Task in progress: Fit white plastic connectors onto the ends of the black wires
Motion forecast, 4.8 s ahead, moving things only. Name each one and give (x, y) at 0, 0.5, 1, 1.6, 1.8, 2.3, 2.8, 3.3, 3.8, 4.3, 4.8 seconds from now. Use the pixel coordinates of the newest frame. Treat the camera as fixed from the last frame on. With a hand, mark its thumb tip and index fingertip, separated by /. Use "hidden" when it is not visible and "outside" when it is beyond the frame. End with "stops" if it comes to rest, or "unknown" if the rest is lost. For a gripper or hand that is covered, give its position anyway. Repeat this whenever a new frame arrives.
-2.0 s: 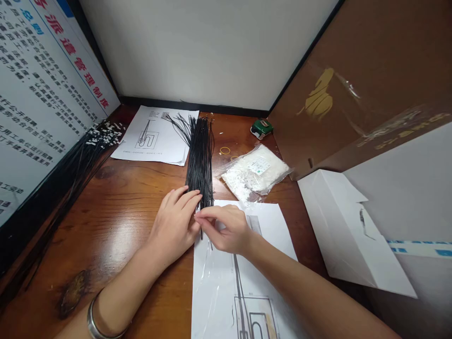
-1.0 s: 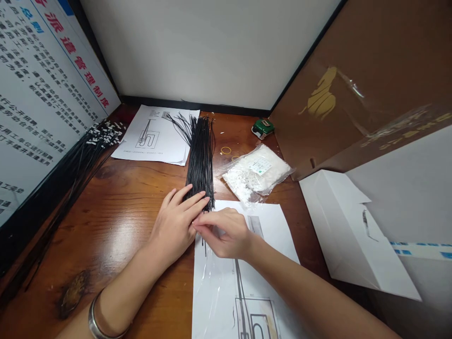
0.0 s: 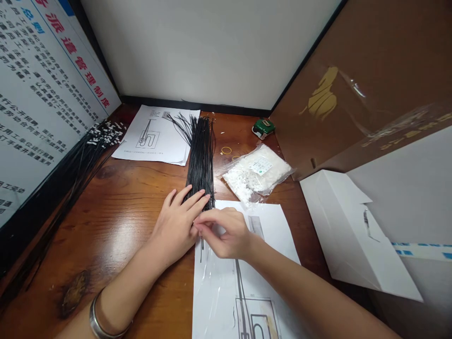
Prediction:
single black wire: (208, 256) (206, 259) (217, 263) (213, 199) (214, 199) (220, 207) (215, 208) (214, 216) (213, 216) (212, 216) (211, 222)
single black wire: (202, 241) hidden hidden (202, 225) (202, 233) (203, 214) (203, 212) (204, 216) stops
left hand: (195, 218)/(209, 198) (202, 215)/(209, 197) (200, 215)/(209, 197) (203, 211)/(212, 195) (206, 214)/(215, 201) (201, 219)/(206, 198) (201, 214)/(205, 194) (202, 217)/(206, 196) stops
right hand: (201, 223)/(197, 227) (200, 235)/(196, 243) (201, 230)/(197, 235) (215, 194)/(216, 192) (214, 193)/(215, 191) (220, 184)/(223, 185) (215, 188)/(217, 191) (212, 196)/(215, 196) (209, 194)/(211, 195) (208, 195)/(211, 196) (206, 200)/(208, 200)

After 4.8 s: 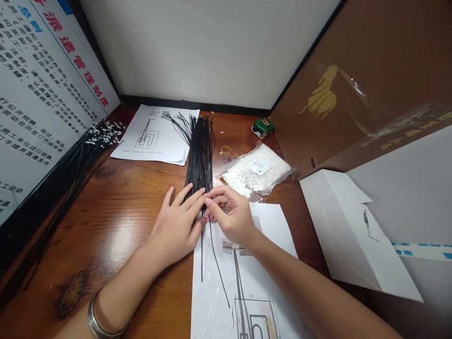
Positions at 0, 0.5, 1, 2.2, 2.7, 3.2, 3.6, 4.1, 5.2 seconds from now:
single black wire: (210, 222) (211, 220) (211, 219) (211, 228) (217, 222) (213, 228) (211, 232) (209, 237) (197, 264)
single black wire: (202, 217) (202, 217) (202, 217) (203, 216) (201, 206) hidden hidden hidden hidden
small white plastic connector: hidden hidden hidden (204, 207) (213, 192) (209, 197) (204, 207) (202, 205) hidden
left hand: (200, 217)/(209, 200) (207, 195)/(209, 178) (208, 194)/(208, 178) (202, 206)/(204, 183) (205, 212)/(207, 180) (209, 222)/(209, 184) (206, 214)/(209, 185) (204, 206)/(213, 198) (204, 209)/(216, 209)
right hand: (205, 200)/(207, 199) (207, 195)/(209, 197) (207, 194)/(209, 197) (207, 208)/(206, 207) (215, 194)/(217, 195) (210, 200)/(212, 200) (207, 207)/(206, 209) (206, 208)/(206, 208) (215, 187)/(217, 188)

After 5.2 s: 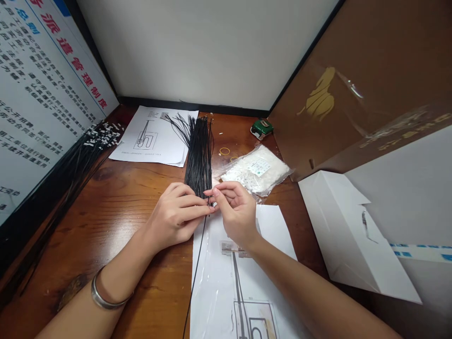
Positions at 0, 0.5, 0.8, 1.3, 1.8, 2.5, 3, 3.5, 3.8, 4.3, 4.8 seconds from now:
single black wire: (196, 267) (177, 276) (170, 264) stops
small white plastic connector: hidden hidden (196, 219) (211, 191) (209, 193) stops
left hand: (203, 212)/(215, 212) (201, 191)/(201, 191) (202, 193)/(199, 191) (204, 193)/(202, 196) (210, 198)/(206, 203) (205, 194)/(204, 199) (204, 194)/(206, 196) (206, 196)/(203, 203) stops
right hand: (213, 189)/(216, 190) (198, 223)/(195, 227) (203, 218)/(199, 217) (213, 192)/(216, 192) (211, 191)/(210, 194) (206, 197)/(206, 197) stops

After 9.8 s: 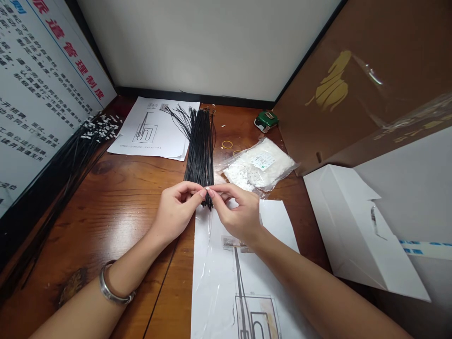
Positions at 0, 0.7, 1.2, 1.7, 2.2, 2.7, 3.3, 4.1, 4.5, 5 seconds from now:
single black wire: (169, 264) (166, 265) (163, 265) (160, 265) (162, 265) (160, 264) (154, 265) (158, 264) (161, 265) (179, 264)
small white plastic connector: (207, 188) (209, 192) (211, 195) (209, 198) (211, 193) (210, 196) (211, 196) (208, 197) (208, 189) (207, 186)
right hand: (213, 191)/(208, 194) (213, 193)/(212, 196) (212, 195)/(214, 200) (211, 199)/(214, 204) (214, 192)/(215, 198) (211, 196)/(212, 210) (214, 193)/(215, 201) (210, 196)/(212, 204) (210, 192)/(209, 194) (211, 190)/(207, 190)

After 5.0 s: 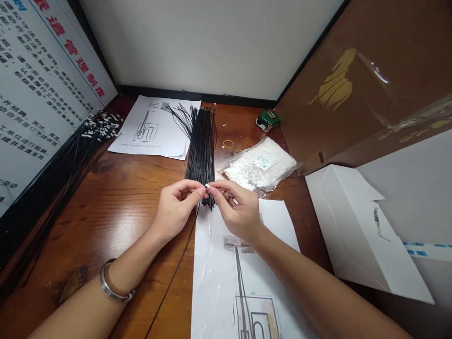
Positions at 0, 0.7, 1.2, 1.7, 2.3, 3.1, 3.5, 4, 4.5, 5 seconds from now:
single black wire: (179, 264) (197, 264) (211, 264) (206, 265) (205, 265) (203, 265) (198, 259) (187, 255) (192, 301) (188, 305)
small white plastic connector: (208, 186) (207, 187) (207, 186) (207, 187) (207, 186) (205, 187) (217, 181) (245, 155) (219, 194) (222, 199)
left hand: (207, 189)/(206, 193) (209, 192)/(208, 196) (209, 191)/(211, 197) (208, 190)/(208, 195) (209, 193)/(210, 194) (208, 192)/(206, 196) (214, 198)/(213, 201) (218, 200)/(220, 197) (220, 205)/(221, 206) (220, 209)/(225, 211)
right hand: (212, 190)/(207, 190) (213, 190)/(204, 189) (213, 189)/(206, 191) (213, 189)/(205, 192) (215, 190)/(208, 190) (211, 190)/(204, 193) (221, 183)/(217, 181) (247, 157)/(246, 159) (231, 193)/(223, 201) (232, 201)/(224, 209)

